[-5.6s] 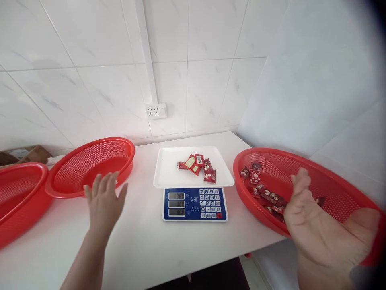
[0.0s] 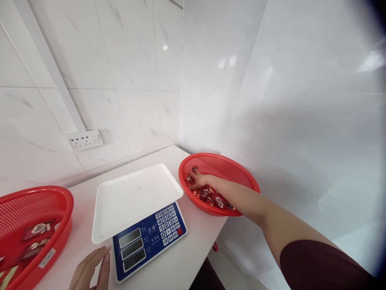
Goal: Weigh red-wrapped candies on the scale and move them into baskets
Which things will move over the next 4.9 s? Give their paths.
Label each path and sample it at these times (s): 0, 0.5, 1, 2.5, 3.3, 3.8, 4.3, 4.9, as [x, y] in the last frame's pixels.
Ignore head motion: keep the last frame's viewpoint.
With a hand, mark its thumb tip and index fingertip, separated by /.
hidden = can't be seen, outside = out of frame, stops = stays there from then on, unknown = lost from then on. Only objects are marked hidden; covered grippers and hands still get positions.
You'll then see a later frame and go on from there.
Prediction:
bunch of red and orange candies: hidden [200, 175] [206, 182] [131, 198] stops
bunch of red candies: hidden hidden hidden hidden hidden hidden [205, 170] [155, 175]

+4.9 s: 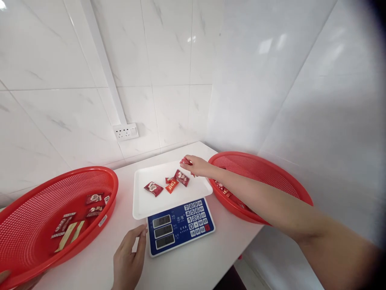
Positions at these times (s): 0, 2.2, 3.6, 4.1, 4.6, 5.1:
bunch of red candies: [184, 168] [182, 180] hidden hidden hidden hidden
red and white patterned candies: hidden [239, 167] [185, 191] stops
dark red wrapped candy: hidden hidden [187, 193] [182, 200] [204, 178] [245, 179]
right hand: [180, 165]/[188, 166] [236, 170]/[235, 167] [187, 175]/[179, 166] [187, 211]/[175, 200] [209, 180]/[199, 172] [248, 183]/[243, 170]

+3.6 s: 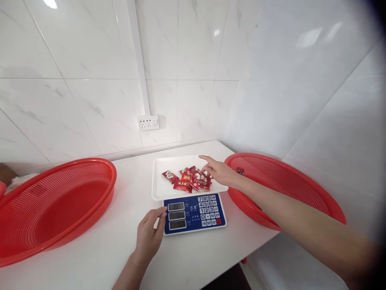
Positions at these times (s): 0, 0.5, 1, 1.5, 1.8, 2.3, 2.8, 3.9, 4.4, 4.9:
red plastic basket: [53, 208] [53, 208] [53, 208] [53, 208] [53, 208] [53, 208] [105, 192] stops
dark red wrapped candy: [203, 184] [198, 190] [221, 173] [266, 180] [274, 189] hidden hidden hidden hidden hidden
bunch of red candies: [176, 180] [176, 180] [176, 180] [176, 180] [176, 180] [176, 180] [176, 180] [183, 185] [182, 183] [145, 174]
left hand: [163, 215]/[167, 210] [163, 214]/[167, 210] [162, 214]/[166, 209] [161, 212]/[164, 208] [160, 211]/[162, 207] [119, 199]/[101, 187] [137, 205]/[129, 193] [183, 190]/[185, 183] [184, 191]/[182, 183] [149, 179]/[146, 173]
right hand: [205, 167]/[197, 158] [202, 201]/[191, 189] [227, 175]/[218, 165] [270, 184]/[265, 171] [285, 190]/[283, 176] [233, 219]/[231, 209] [225, 211]/[222, 200] [226, 213]/[222, 206] stops

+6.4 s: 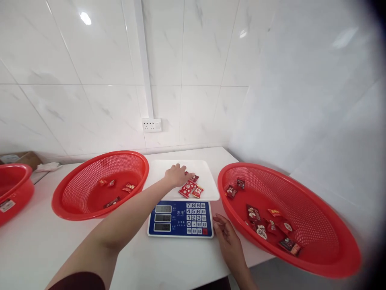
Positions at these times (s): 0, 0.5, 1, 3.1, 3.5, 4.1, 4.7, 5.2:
red plastic basket: [286, 217] [286, 217] [286, 217] [287, 214] [298, 202] [306, 170] [188, 139] [268, 152]
pair of dark red candies: [191, 176] [173, 161] [118, 186] hidden hidden hidden hidden hidden
pile of red candies: [270, 226] [270, 226] [270, 226] [274, 218] [284, 221] [291, 200] [184, 170] [160, 179]
left hand: [194, 174]/[186, 171] [176, 166]/[174, 163] [188, 181]/[184, 174] unknown
right hand: [215, 223]/[215, 216] [215, 223]/[214, 216] [216, 222]/[215, 215] [312, 274]/[315, 270] [326, 264]/[324, 263] [329, 228]/[330, 248] [209, 177]/[209, 183] [253, 202]/[252, 213]

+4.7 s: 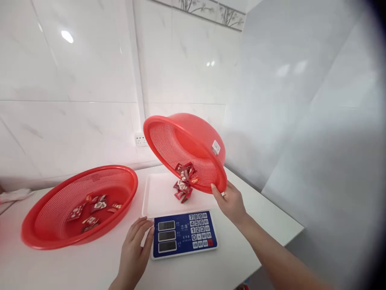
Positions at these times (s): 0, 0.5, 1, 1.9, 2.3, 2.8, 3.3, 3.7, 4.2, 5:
red plastic basket: [186, 151] [253, 159] [282, 216] [279, 218] stops
pile of red candies: [185, 182] [161, 194] [161, 194] [157, 193] [146, 188] stops
handful of red candies: hidden [154, 207] [154, 207] [170, 205] [169, 205] [166, 207] [179, 193] [151, 199] [140, 211] [104, 200]
small red wrapped candy: hidden hidden hidden hidden [186, 188] [188, 196] [178, 192] [170, 189] [171, 191] [191, 192]
left hand: [150, 232]/[154, 225] [151, 229]/[153, 223] [150, 230]/[153, 221] [171, 213]/[170, 203] [153, 202]/[156, 195] [147, 199]/[149, 194] [152, 201]/[154, 196] [150, 195]/[156, 194] [148, 197]/[148, 197] [104, 188]/[108, 193]
right hand: [211, 186]/[211, 191] [250, 205]/[250, 216] [268, 244]/[261, 240] [180, 201]/[175, 192] [192, 189]/[187, 189] [164, 217]/[160, 206] [181, 193]/[176, 190] [165, 195]/[160, 187] [169, 193]/[166, 188] [188, 195]/[189, 190]

